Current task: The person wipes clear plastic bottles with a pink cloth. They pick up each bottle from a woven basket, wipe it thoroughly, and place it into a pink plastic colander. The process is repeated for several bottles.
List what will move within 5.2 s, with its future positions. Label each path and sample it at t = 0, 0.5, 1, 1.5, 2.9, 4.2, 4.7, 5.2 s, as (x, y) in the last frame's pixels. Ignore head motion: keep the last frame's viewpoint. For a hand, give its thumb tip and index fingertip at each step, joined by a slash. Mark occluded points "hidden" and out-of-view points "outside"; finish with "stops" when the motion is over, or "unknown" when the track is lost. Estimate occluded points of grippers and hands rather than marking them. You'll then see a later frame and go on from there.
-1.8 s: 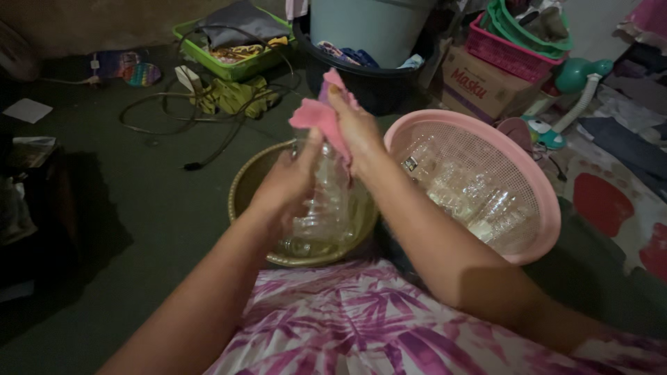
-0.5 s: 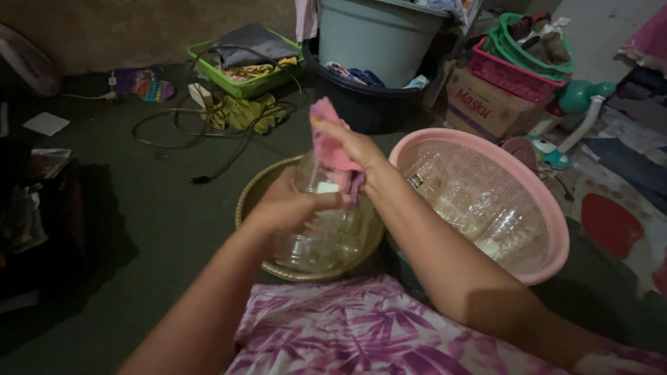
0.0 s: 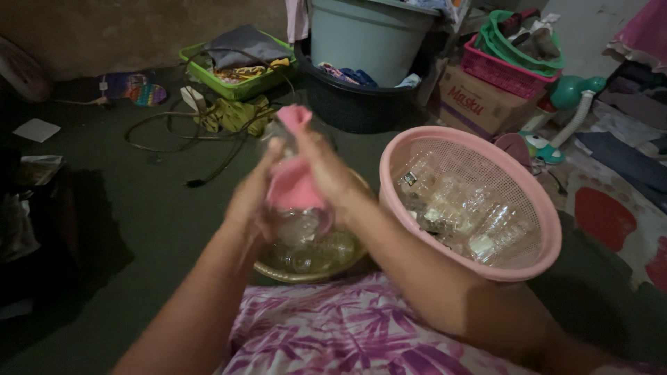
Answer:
pink and purple cloth: (297, 177) (291, 166) (290, 208) (286, 203) (280, 199) (294, 195) (333, 148) (338, 156)
clear plastic bottle: (295, 193) (301, 203) (277, 211) (275, 204) (273, 196) (291, 201) (320, 201) (318, 211)
left hand: (274, 146)/(289, 165) (283, 153)/(311, 165) (271, 166)/(298, 174) (258, 166)/(285, 167) (264, 163)/(288, 166) (277, 147)/(272, 153) (284, 157)/(330, 183) (327, 192)/(338, 198)
right hand: (306, 132)/(292, 133) (289, 132)/(285, 134) (279, 241)/(257, 177) (275, 209)/(271, 165) (263, 222)/(256, 166) (286, 158)/(298, 138) (325, 120)/(303, 128) (328, 128)/(305, 124)

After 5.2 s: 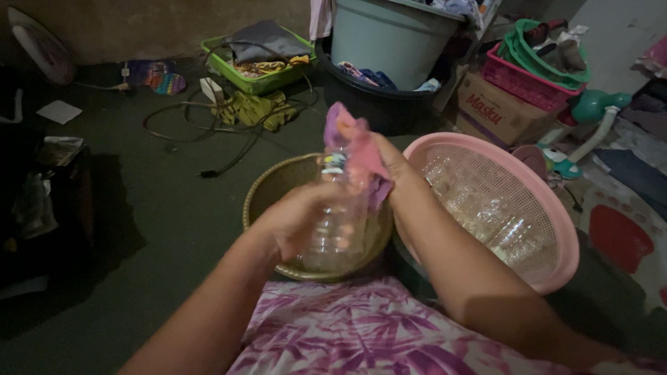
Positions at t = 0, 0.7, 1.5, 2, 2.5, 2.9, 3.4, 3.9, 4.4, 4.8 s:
pink and purple cloth: (360, 154) (300, 206) (308, 205) (371, 186) (425, 217) (456, 236) (451, 238) (479, 196) (436, 211) (376, 184)
clear plastic bottle: (338, 208) (301, 221) (299, 225) hidden hidden hidden hidden hidden hidden hidden
clear plastic bottle: hidden hidden hidden hidden hidden hidden (442, 203) (447, 173) (384, 194) (322, 202)
left hand: (351, 190)/(360, 196) (280, 174)/(303, 176) (280, 203)/(296, 200) (307, 198)/(323, 203) (366, 188)/(371, 192) (379, 202)/(387, 206) (382, 204)/(389, 208) (378, 195)/(388, 199) (351, 173)/(364, 203) (323, 190)/(333, 198)
right hand: (352, 125)/(329, 120) (298, 166)/(294, 160) (306, 171)/(319, 175) (383, 158)/(386, 157) (425, 193)/(437, 185) (425, 227)/(428, 207) (431, 222)/(442, 194) (475, 150)/(455, 166) (410, 174)/(402, 203) (385, 134)/(374, 151)

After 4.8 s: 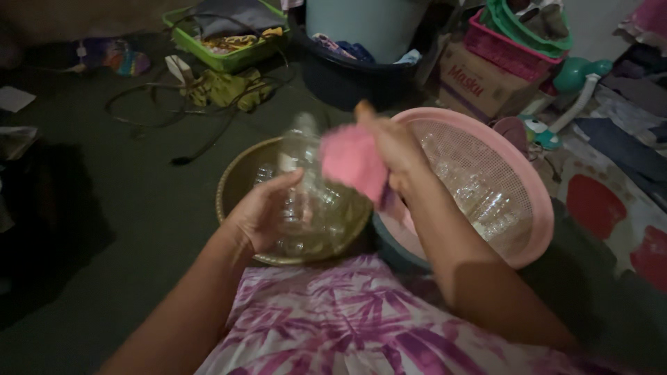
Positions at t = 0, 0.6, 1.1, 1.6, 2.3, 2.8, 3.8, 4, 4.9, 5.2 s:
pink and purple cloth: (354, 161) (270, 146) (256, 154) (283, 118) (272, 122) (269, 137) (261, 122) (244, 169) (234, 166) (248, 129)
clear plastic bottle: (298, 182) (280, 180) (270, 174) (296, 189) (284, 194) (287, 203) (288, 201) (254, 192) (261, 190) (277, 200)
left hand: (297, 169)/(311, 178) (250, 142)/(292, 152) (250, 147)/(276, 148) (277, 153)/(320, 178) (267, 164)/(302, 176) (313, 192)/(298, 173) (269, 142)/(285, 154) (203, 135)/(271, 150) (217, 136)/(277, 141) (226, 138)/(298, 163)
right hand: (362, 108)/(352, 127) (284, 136)/(277, 127) (260, 136)/(265, 115) (288, 94)/(276, 106) (277, 106)/(267, 114) (269, 125)/(267, 129) (277, 100)/(270, 115) (239, 177)/(243, 151) (240, 158)/(249, 107) (249, 106)/(241, 112)

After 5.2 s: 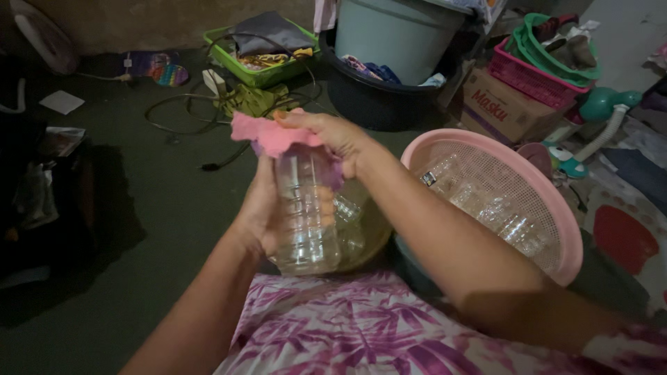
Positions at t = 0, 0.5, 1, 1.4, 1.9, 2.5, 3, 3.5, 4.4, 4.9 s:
pink and purple cloth: (279, 139) (290, 130) (272, 158) (264, 200) (272, 172) (296, 188) (326, 184) (319, 185) (447, 156) (451, 174)
clear plastic bottle: (303, 206) (302, 209) (287, 201) (264, 200) (281, 196) (287, 194) (298, 213) (302, 226) stops
left hand: (259, 145)/(323, 173) (326, 162)/(312, 170) (254, 137)/(285, 153) (254, 156)/(283, 162) (256, 146)/(290, 153) (252, 137)/(296, 152) (259, 182)/(276, 191) (287, 176)/(264, 167) (427, 171)/(414, 139) (442, 176)/(428, 165)
right hand: (282, 116)/(273, 122) (313, 101)/(308, 114) (274, 149)/(276, 136) (259, 223)/(246, 166) (270, 156)/(280, 127) (288, 170)/(280, 182) (326, 189)/(341, 179) (321, 194)/(325, 178) (444, 163)/(464, 152) (442, 172)/(461, 164)

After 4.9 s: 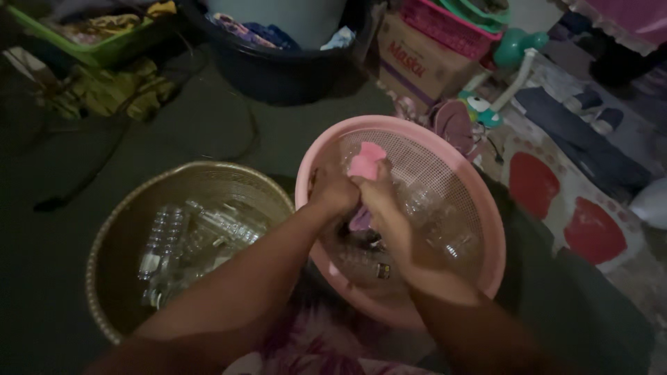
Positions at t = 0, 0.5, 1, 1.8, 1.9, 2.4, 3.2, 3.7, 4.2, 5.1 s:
pink and purple cloth: (365, 175) (365, 190) (400, 186) (186, 277) (115, 299) (125, 248) (164, 247) (193, 255) (183, 226) (208, 217)
clear plastic bottle: hidden (351, 177) (377, 175) (178, 295) (147, 310) (153, 323) (161, 293) (177, 281) (186, 284) (205, 298)
left hand: (354, 182)/(337, 166) (359, 186)/(351, 193) (360, 114)/(385, 139) (142, 236)/(187, 230) (114, 258)/(170, 241) (80, 300)/(135, 288) (111, 269)/(144, 259) (119, 258)/(140, 248) (132, 255)/(143, 248) (147, 274)/(225, 290)
right hand: (353, 177)/(374, 159) (358, 172)/(353, 172) (392, 180)/(408, 146) (185, 294)/(172, 242) (127, 343)/(110, 299) (112, 269)/(131, 233) (146, 272)/(164, 236) (168, 229)/(166, 222) (155, 203)/(170, 201) (193, 197)/(184, 192)

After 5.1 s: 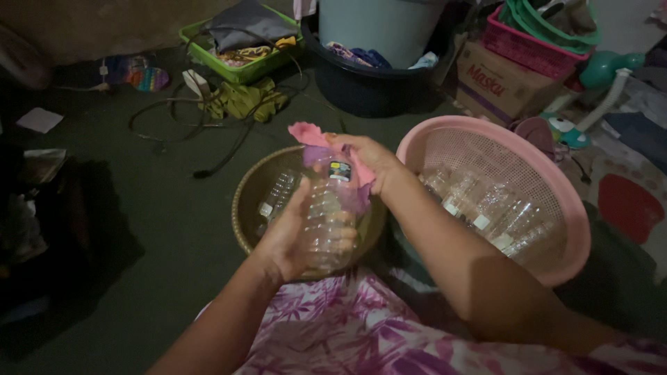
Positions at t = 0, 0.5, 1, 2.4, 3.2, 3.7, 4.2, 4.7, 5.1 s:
pink and purple cloth: (336, 158) (324, 158) (325, 161) (353, 145) (349, 144) (344, 142) (343, 143) (322, 149) (336, 144)
left hand: (306, 177)/(346, 206) (341, 215)/(325, 204) (348, 218)/(301, 181) (367, 195)/(353, 191) (350, 171)/(357, 176) (347, 171)/(356, 184) (354, 178)/(348, 180) (352, 189)/(338, 177) (357, 193)/(324, 176)
right hand: (331, 139)/(321, 140) (321, 150)/(318, 141) (319, 154)/(316, 146) (351, 138)/(349, 129) (348, 134)/(345, 128) (344, 133)/(340, 128) (340, 133)/(336, 130) (319, 139)/(317, 134) (329, 131)/(327, 130)

